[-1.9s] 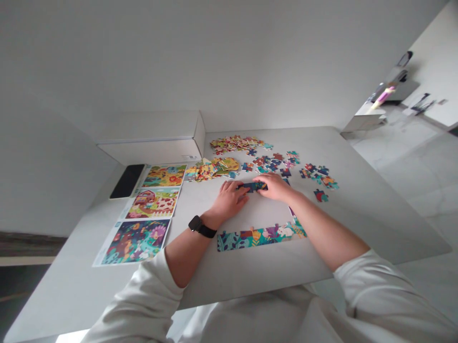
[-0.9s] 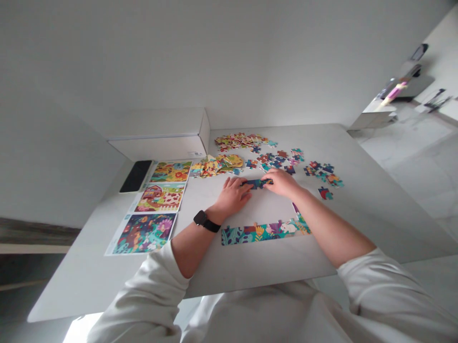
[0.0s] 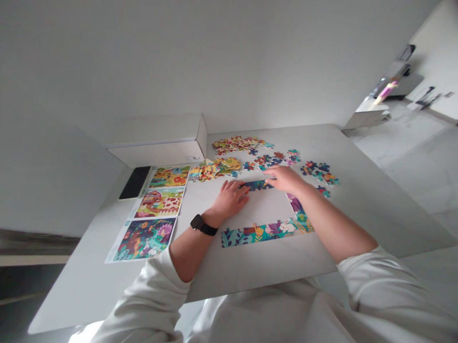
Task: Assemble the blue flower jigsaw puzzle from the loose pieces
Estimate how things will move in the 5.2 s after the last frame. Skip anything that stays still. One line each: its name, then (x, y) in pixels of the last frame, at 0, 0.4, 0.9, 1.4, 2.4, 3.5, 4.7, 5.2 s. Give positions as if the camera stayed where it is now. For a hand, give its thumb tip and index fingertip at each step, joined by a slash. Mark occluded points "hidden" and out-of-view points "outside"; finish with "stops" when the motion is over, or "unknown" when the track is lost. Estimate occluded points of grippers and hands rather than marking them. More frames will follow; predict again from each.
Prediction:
dark blue edge puzzle piece: hidden hidden hidden hidden hidden hidden (258, 161) (242, 182)
left hand: (246, 197)/(250, 189) (253, 228)/(256, 193) (262, 233)/(265, 196) (252, 198)/(255, 187) (248, 199)/(251, 190) (243, 195)/(246, 182) (240, 183)/(236, 173) (239, 181)/(237, 181)
right hand: (268, 178)/(262, 173) (291, 203)/(281, 184) (301, 216)/(287, 192) (295, 179)/(287, 172) (287, 183)/(282, 179) (307, 173)/(301, 169) (264, 162)/(267, 161) (246, 184)/(247, 181)

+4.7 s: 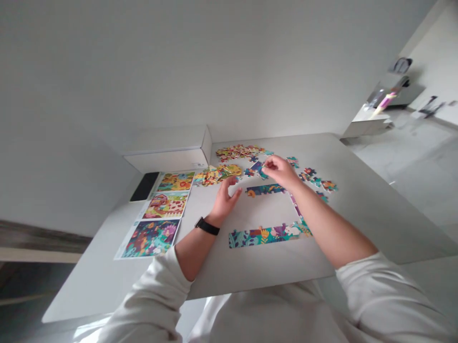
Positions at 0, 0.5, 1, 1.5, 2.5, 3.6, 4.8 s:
dark blue edge puzzle piece: (257, 168) (242, 187) (243, 188) (243, 194) stops
left hand: (240, 188)/(237, 179) (240, 186)/(237, 186) (243, 195)/(243, 186) (241, 201)/(245, 193) (242, 198)/(245, 190) stops
right hand: (263, 169)/(266, 167) (246, 189)/(247, 186) (249, 186)/(247, 181) (254, 187)/(249, 185) (248, 194)/(245, 190) (287, 186)/(282, 179) (327, 189)/(319, 184)

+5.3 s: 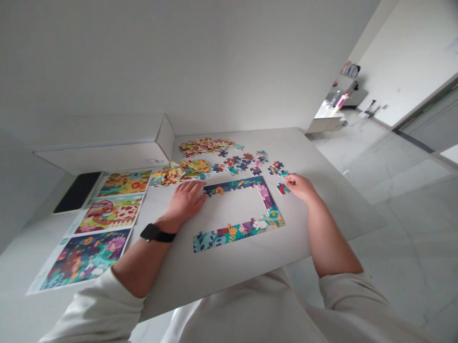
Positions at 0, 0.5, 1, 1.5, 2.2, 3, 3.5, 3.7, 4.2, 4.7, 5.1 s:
right hand: (287, 183)/(283, 180) (285, 182)/(282, 180) (288, 180)/(285, 166) (270, 173)/(269, 168) (258, 175)/(255, 167) (235, 177)/(229, 175) (241, 169)/(237, 165) (242, 166)/(238, 164) (233, 162)/(232, 158) (224, 164)/(223, 162) (269, 163)/(264, 155)

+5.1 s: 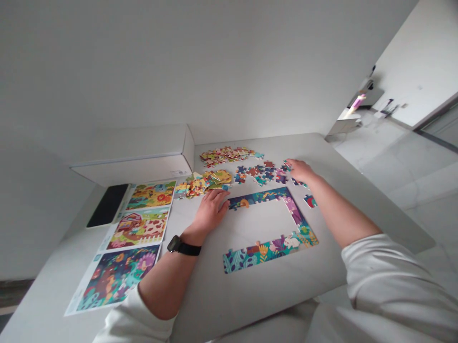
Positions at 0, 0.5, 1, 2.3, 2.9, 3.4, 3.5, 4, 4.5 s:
dark blue corner puzzle piece: hidden hidden hidden (278, 167) (276, 164) (219, 204) (218, 203) (224, 206) (226, 207)
left hand: (227, 201)/(231, 194) (228, 203)/(233, 197) (258, 189)/(262, 177) (274, 172)/(277, 165) (272, 166)/(273, 165) (219, 202)/(215, 192) (218, 203)/(216, 195) (218, 204)/(220, 199) (222, 209)/(227, 205)
right hand: (291, 170)/(284, 162) (296, 175)/(286, 168) (289, 176)/(280, 172) (288, 172)/(281, 169) (294, 169)/(284, 168) (300, 163)/(291, 164) (306, 157)/(295, 158) (254, 199)/(246, 202) (253, 202)/(246, 205)

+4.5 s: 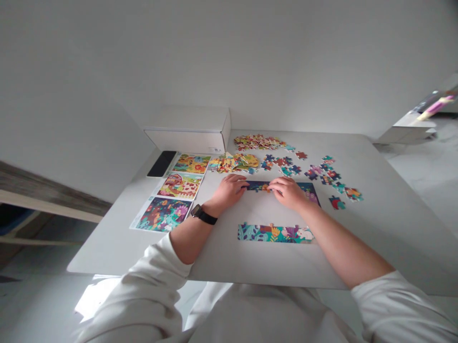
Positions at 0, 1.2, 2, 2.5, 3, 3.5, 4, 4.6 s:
red and teal puzzle piece: (337, 203) (337, 203) (337, 203) (335, 202) (337, 203) (327, 181) (261, 187) (257, 188)
left hand: (244, 188)/(249, 185) (262, 227)/(268, 195) (255, 188)/(257, 183) (239, 173)/(240, 168) (237, 173)/(241, 169) (248, 178)/(246, 177) (255, 187)/(248, 183) (254, 188)/(247, 181)
right hand: (274, 189)/(266, 191) (320, 224)/(310, 203) (335, 178)/(333, 183) (333, 207)/(336, 200) (335, 208)/(339, 202) (326, 183)/(327, 176) (264, 188)/(263, 179) (262, 189)/(262, 180)

